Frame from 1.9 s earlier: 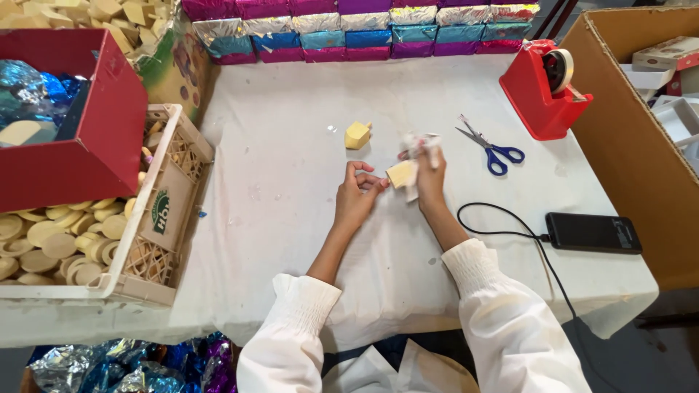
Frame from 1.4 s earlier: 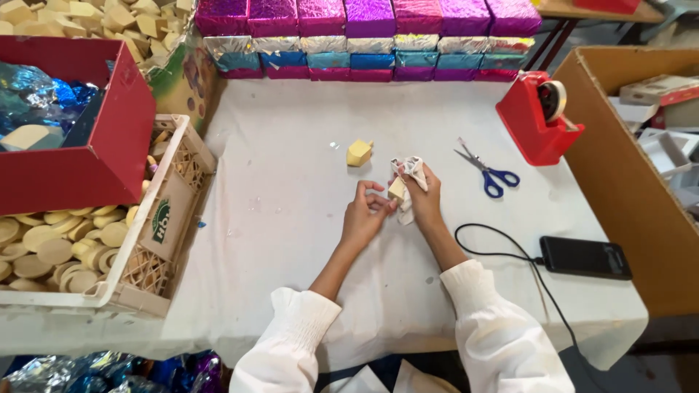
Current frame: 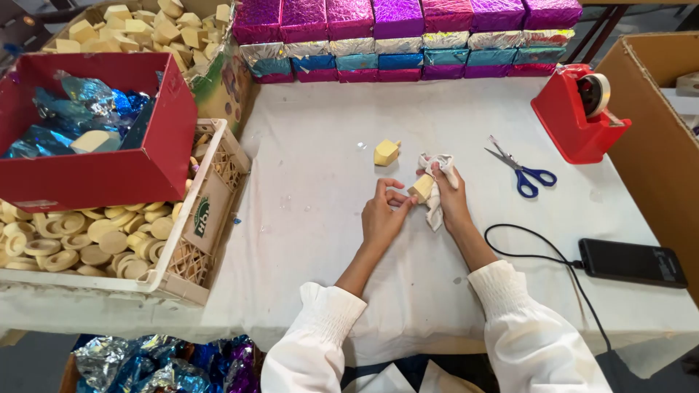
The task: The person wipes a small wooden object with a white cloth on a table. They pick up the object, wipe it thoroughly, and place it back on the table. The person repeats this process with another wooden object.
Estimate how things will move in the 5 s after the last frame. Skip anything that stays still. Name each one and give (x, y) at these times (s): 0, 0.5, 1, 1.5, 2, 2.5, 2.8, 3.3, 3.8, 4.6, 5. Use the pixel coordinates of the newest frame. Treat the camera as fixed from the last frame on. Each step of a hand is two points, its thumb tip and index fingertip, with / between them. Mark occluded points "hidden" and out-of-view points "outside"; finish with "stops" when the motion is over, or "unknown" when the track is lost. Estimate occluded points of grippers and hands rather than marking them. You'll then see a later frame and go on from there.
pale wooden dreidel: (423, 188) (426, 190) (425, 192) (423, 192) (407, 174) (415, 190) (419, 201) (431, 195) (424, 191) (421, 191) (420, 182)
left hand: (417, 198)/(399, 189) (421, 202)/(404, 191) (422, 204)/(407, 192) (418, 198)/(401, 188) (404, 188)/(382, 180) (428, 208)/(406, 189) (422, 205)/(400, 188) (426, 207)/(406, 188) (423, 205)/(402, 190) (422, 203)/(403, 187) (415, 197)/(395, 185)
right hand: (431, 169)/(425, 164) (437, 166)/(432, 162) (430, 172)/(426, 168) (425, 175)/(425, 166) (439, 170)/(431, 155) (426, 173)/(428, 172) (429, 169)/(435, 153) (434, 167)/(435, 165) (425, 172)/(427, 165) (422, 179)/(426, 170) (467, 158)/(448, 150)

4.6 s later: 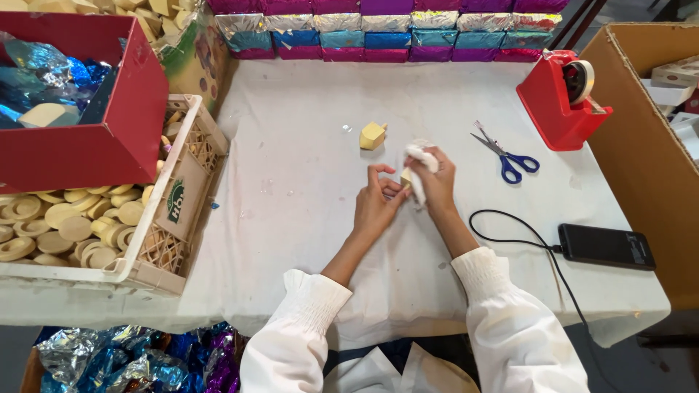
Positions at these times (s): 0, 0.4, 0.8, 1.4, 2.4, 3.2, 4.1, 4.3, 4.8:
pale wooden dreidel: (406, 177) (405, 167) (415, 177) (414, 168) (411, 172) (372, 151) (317, 137) stops
pale wooden dreidel: (372, 135) (372, 135) (372, 135) (372, 135) (372, 135) (372, 135) (374, 138) (377, 138) (431, 160)
white cloth: (419, 166) (434, 162) (430, 161) (444, 163) (426, 169) (446, 167) (446, 161) (447, 159) (437, 183)
left hand: (408, 189)/(388, 172) (401, 183)/(381, 170) (408, 188)/(390, 172) (404, 182)/(383, 171) (406, 185)/(388, 169) (354, 160)/(349, 154) (395, 129)/(394, 127) (403, 127)/(404, 127) (426, 163)/(415, 163)
right hand: (408, 164)/(412, 155) (453, 142)/(434, 134) (424, 148)/(422, 147) (460, 146)/(443, 140) (419, 153)/(422, 149) (462, 141)/(448, 143) (449, 140)/(446, 140) (451, 140)/(447, 139) (445, 147)/(439, 142)

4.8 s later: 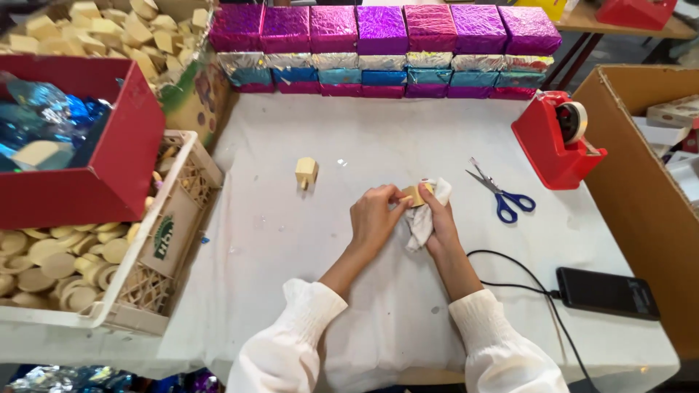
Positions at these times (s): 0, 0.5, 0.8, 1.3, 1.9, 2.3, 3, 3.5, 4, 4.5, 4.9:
pale wooden dreidel: (416, 194) (406, 198) (406, 204) (405, 215) (406, 212) (406, 211) (399, 207) (398, 206) (399, 208) stops
white cloth: (424, 216) (427, 201) (404, 211) (410, 189) (398, 203) (419, 181) (424, 197) (408, 200) (400, 206) (399, 209) (414, 203)
left hand: (411, 198)/(400, 197) (402, 214)/(398, 214) (398, 224)/(396, 221) (404, 222)/(396, 224) (398, 226)/(395, 223) (402, 223)/(394, 226) stops
right hand: (431, 181)/(426, 175) (432, 178)/(424, 178) (396, 202)/(396, 193) (400, 184)/(407, 162) (399, 199)/(394, 190) (420, 177)/(425, 165) (422, 190)/(420, 175) (410, 194)/(408, 182) (404, 198)/(402, 189) (405, 203)/(400, 192) (416, 196)/(413, 185)

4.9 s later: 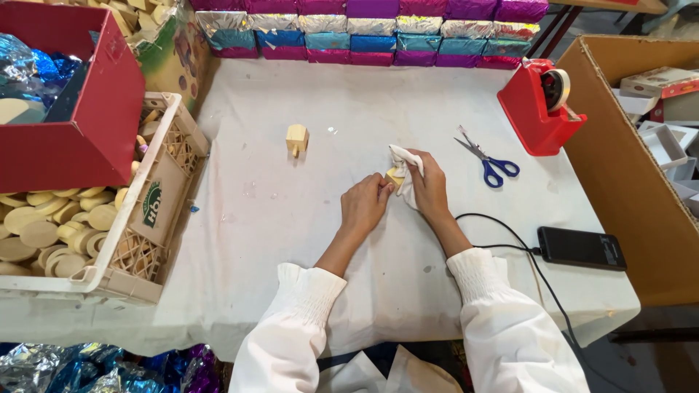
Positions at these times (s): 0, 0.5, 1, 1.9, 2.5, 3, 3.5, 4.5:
white cloth: (406, 169) (404, 162) (404, 163) (390, 173) (395, 169) (385, 173) (411, 161) (390, 174)
right hand: (409, 162)/(406, 151) (407, 165)/(404, 152) (408, 163)/(405, 151) (397, 172)/(393, 160) (400, 167)/(397, 157) (397, 172)/(391, 158) (415, 164)/(413, 150) (396, 170)/(391, 159)

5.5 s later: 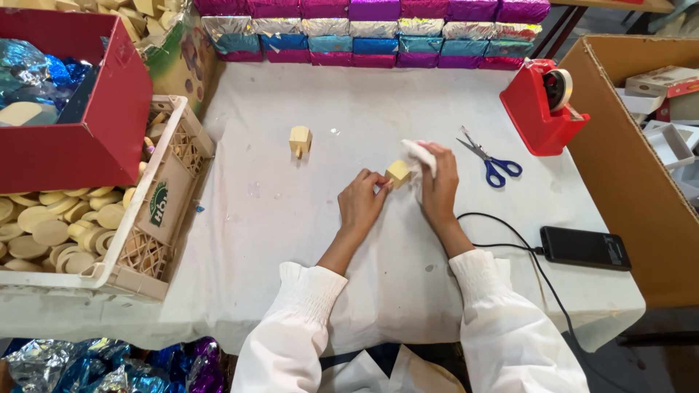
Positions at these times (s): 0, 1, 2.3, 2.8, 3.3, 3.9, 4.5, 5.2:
white cloth: (419, 158) (402, 159) (392, 171) (390, 166) (418, 156) (416, 155) (426, 157) (394, 177)
right hand: (420, 161)/(418, 147) (404, 161)/(402, 151) (396, 169)/(390, 157) (402, 165)/(400, 148) (418, 155)/(416, 144) (417, 154)/(414, 142) (427, 155)/(425, 139) (402, 167)/(396, 155)

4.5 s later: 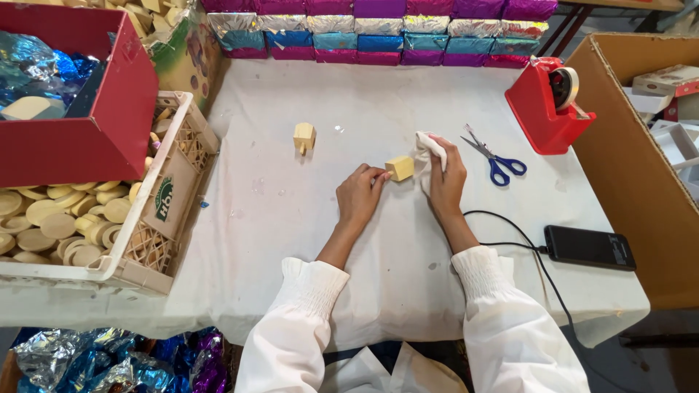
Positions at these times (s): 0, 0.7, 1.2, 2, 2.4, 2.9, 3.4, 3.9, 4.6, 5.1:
pale wooden dreidel: (400, 168) (399, 174) (399, 179) (402, 183) (400, 175) (401, 176) (402, 174) stops
white cloth: (429, 154) (396, 173) (406, 160) (408, 164) (410, 161) (408, 159) (413, 160) (408, 162) (417, 153) (414, 152)
right hand: (430, 151)/(428, 136) (405, 164)/(399, 151) (409, 160)/(404, 145) (414, 161)/(412, 149) (410, 160)/(410, 150) (410, 156)/(407, 145) (413, 158)/(412, 147) (406, 161)/(403, 148) (419, 152)/(416, 141) (417, 152)/(415, 139)

